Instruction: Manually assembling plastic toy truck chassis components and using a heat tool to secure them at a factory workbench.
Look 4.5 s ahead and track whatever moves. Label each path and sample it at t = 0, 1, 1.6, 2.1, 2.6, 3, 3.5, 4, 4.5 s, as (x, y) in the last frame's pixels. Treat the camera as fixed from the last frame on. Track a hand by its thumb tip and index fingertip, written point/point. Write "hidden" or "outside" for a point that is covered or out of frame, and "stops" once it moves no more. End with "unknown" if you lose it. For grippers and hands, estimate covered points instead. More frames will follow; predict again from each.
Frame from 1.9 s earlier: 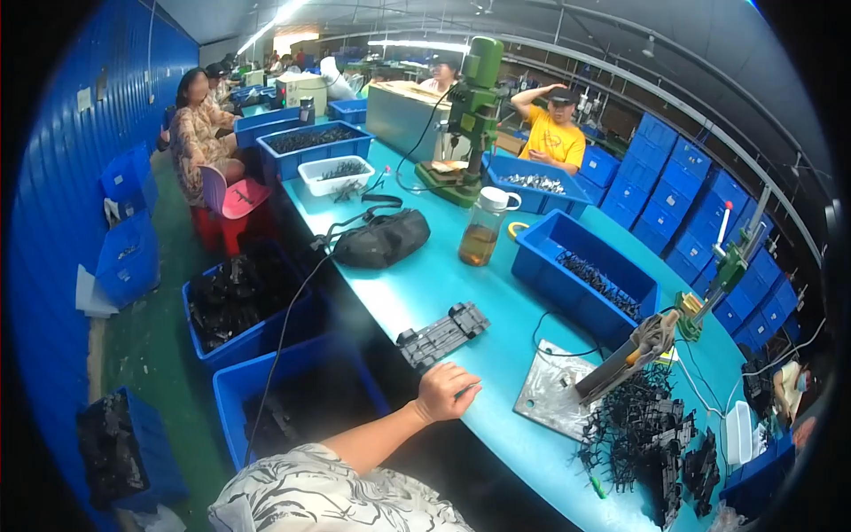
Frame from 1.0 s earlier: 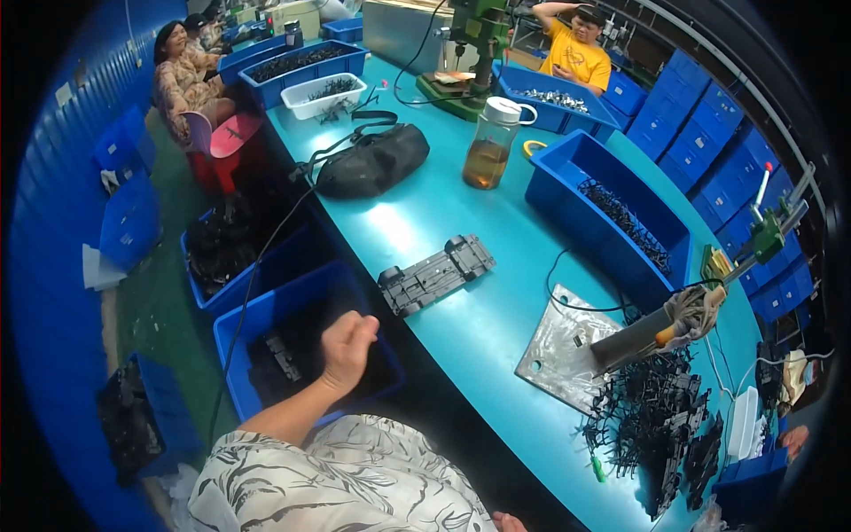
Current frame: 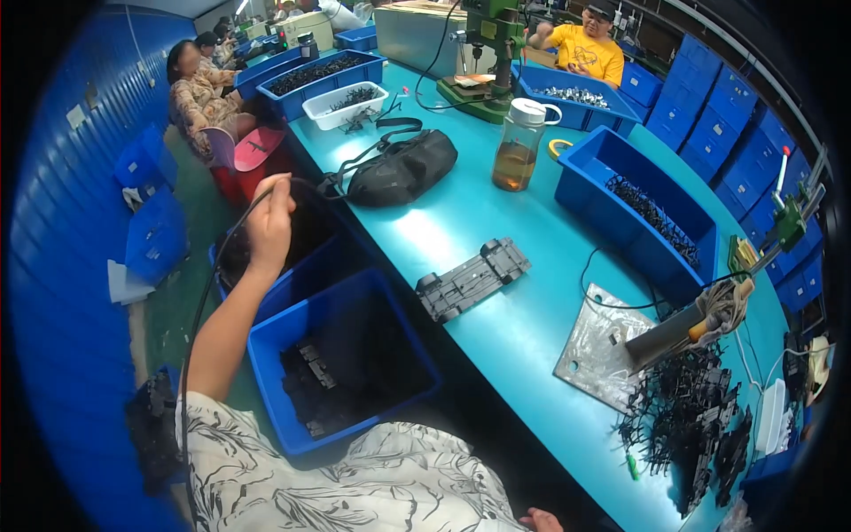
black toy truck chassis: hidden hidden hidden (513, 485) (508, 492) (503, 501) (497, 499) (558, 528) (574, 458)
long black cable: (223, 245) (254, 341) stops
left hand: (282, 182)/(290, 177) (428, 281)/(421, 260) (449, 256)/(446, 253) (450, 246)/(445, 245) (452, 246)/(444, 241) (451, 250)/(442, 244) (457, 246)/(446, 241) (450, 254)/(442, 233) (554, 454)/(549, 449)
right hand: (541, 513)/(532, 511) (531, 496)/(527, 496) (476, 458)/(485, 452) (509, 450)/(506, 447) (506, 451)/(500, 448) (503, 464)/(496, 461) (502, 459)/(493, 473) (590, 490)/(580, 478) (649, 432)/(632, 424)

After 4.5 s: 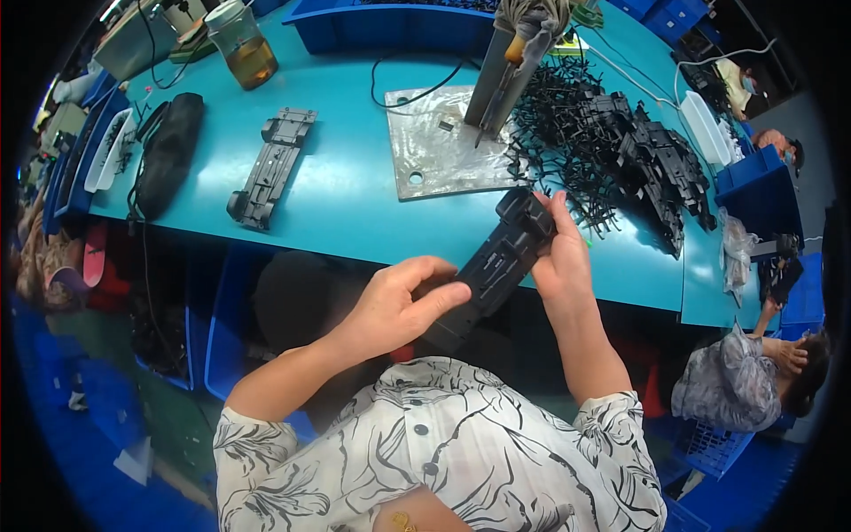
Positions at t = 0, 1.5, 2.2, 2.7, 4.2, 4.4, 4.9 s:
black toy truck chassis: (495, 269) (425, 213) (401, 204) (377, 184) (359, 191) (371, 195) (375, 185)
small black plastic axle part: hidden (529, 203) (466, 222) (487, 223) (370, 227) (388, 234) (397, 239)
left hand: (457, 284)/(453, 280) (413, 225)/(422, 217) (391, 217)/(403, 208) (386, 215)/(392, 201) (375, 233)/(370, 214) (370, 230)/(372, 210) (374, 231)/(383, 207)
right hand: (561, 194)/(535, 197) (537, 204)/(539, 199) (473, 238)/(468, 213) (508, 210)/(492, 220) (414, 251)/(392, 239) (425, 241)/(407, 225) (428, 244)/(417, 222)

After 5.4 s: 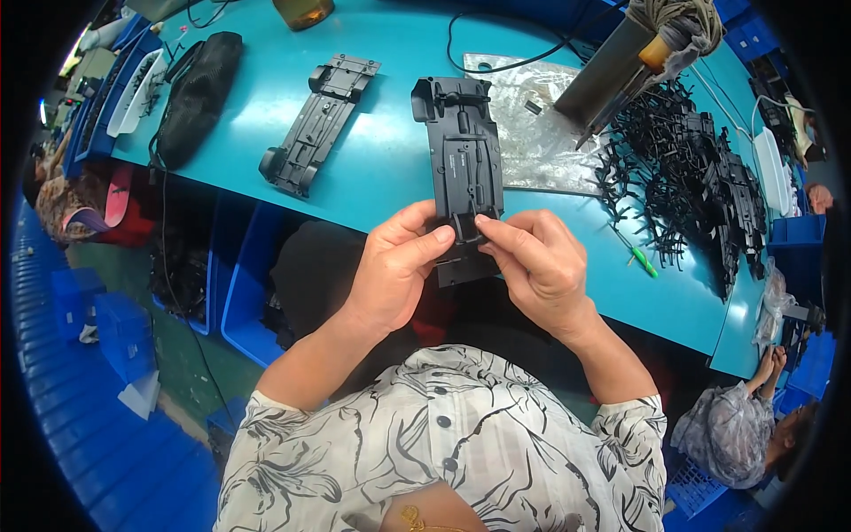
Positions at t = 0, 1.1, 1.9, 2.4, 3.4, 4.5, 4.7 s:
black toy truck chassis: (463, 176) (462, 166) (500, 172) (490, 176) (517, 174) (568, 255) (575, 274)
left hand: (448, 230)/(462, 204) (437, 228)/(444, 214) (440, 224)/(430, 202) (434, 230)/(435, 237) (461, 235)/(451, 219) (503, 307)/(527, 256) (504, 316)/(530, 276)
right hand: (496, 246)/(486, 222) (481, 233)/(483, 235) (492, 248)/(497, 230) (483, 253)/(488, 233) (499, 254)/(513, 236) (544, 281)/(551, 267) (544, 290)/(551, 287)

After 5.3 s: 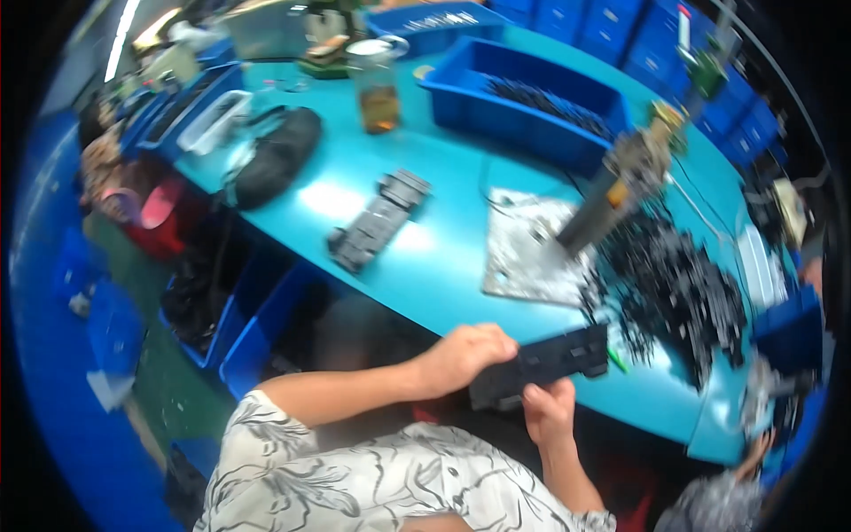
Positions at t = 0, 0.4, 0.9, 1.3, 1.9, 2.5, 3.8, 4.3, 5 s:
black toy truck chassis: (540, 364) (556, 341) (568, 305) (572, 296) (573, 293) (571, 294) (564, 289) (562, 280) (567, 276)
left hand: (507, 348)/(510, 357) (522, 296)/(536, 319) (531, 250)/(543, 278) (539, 238)/(551, 263) (539, 234)/(551, 259) (544, 233)/(554, 259) (539, 232)/(547, 255) (537, 223)/(545, 246) (540, 217)/(546, 238)
right hand: (531, 390)/(533, 354) (545, 365)/(540, 336) (554, 328)/(546, 319) (556, 317)/(551, 302) (559, 313)/(562, 286) (558, 316)/(559, 288) (551, 311)/(550, 294) (554, 300)/(553, 291) (557, 293)/(553, 289)

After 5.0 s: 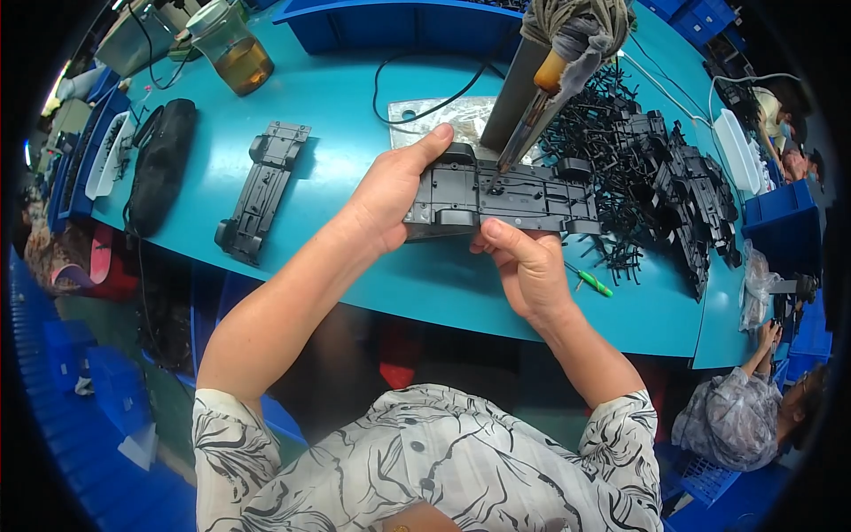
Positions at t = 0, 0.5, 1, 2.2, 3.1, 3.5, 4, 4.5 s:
left hand: (445, 127)/(465, 151) (464, 134)/(489, 162) (470, 133)/(493, 164) (451, 132)/(475, 159) (454, 133)/(475, 158) (452, 131)/(473, 157) (451, 124)/(474, 151) (454, 128)/(479, 150)
right hand: (491, 225)/(487, 218) (509, 229)/(507, 217) (509, 225)/(508, 210) (489, 238)/(486, 218) (491, 233)/(490, 222) (489, 233)/(487, 223) (488, 231)/(483, 228) (488, 226)/(481, 219)

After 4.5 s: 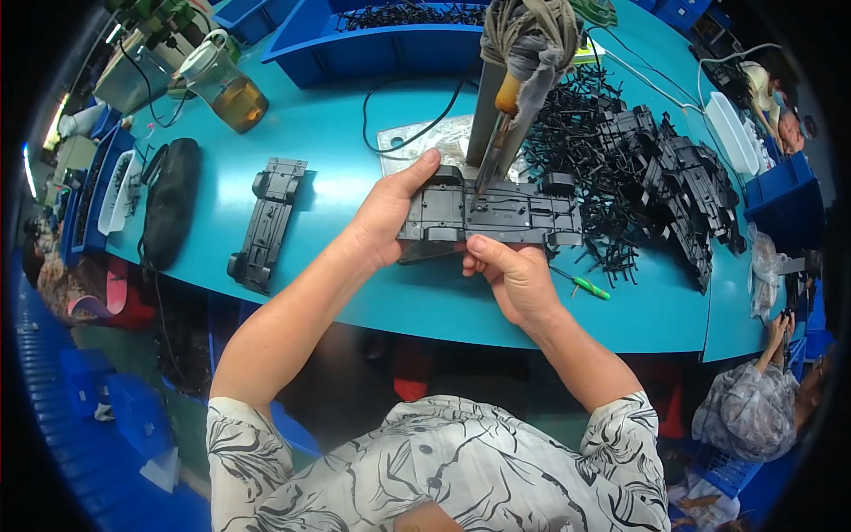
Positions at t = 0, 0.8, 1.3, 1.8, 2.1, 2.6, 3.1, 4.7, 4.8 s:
left hand: (436, 151)/(464, 168) (443, 137)/(466, 161) (440, 137)/(465, 157) (445, 134)/(468, 160) (448, 133)/(470, 161) (449, 132)/(470, 161) (446, 137)/(468, 163) (438, 139)/(458, 163) (438, 139)/(458, 164)
right hand: (476, 240)/(470, 234) (479, 225)/(472, 222) stops

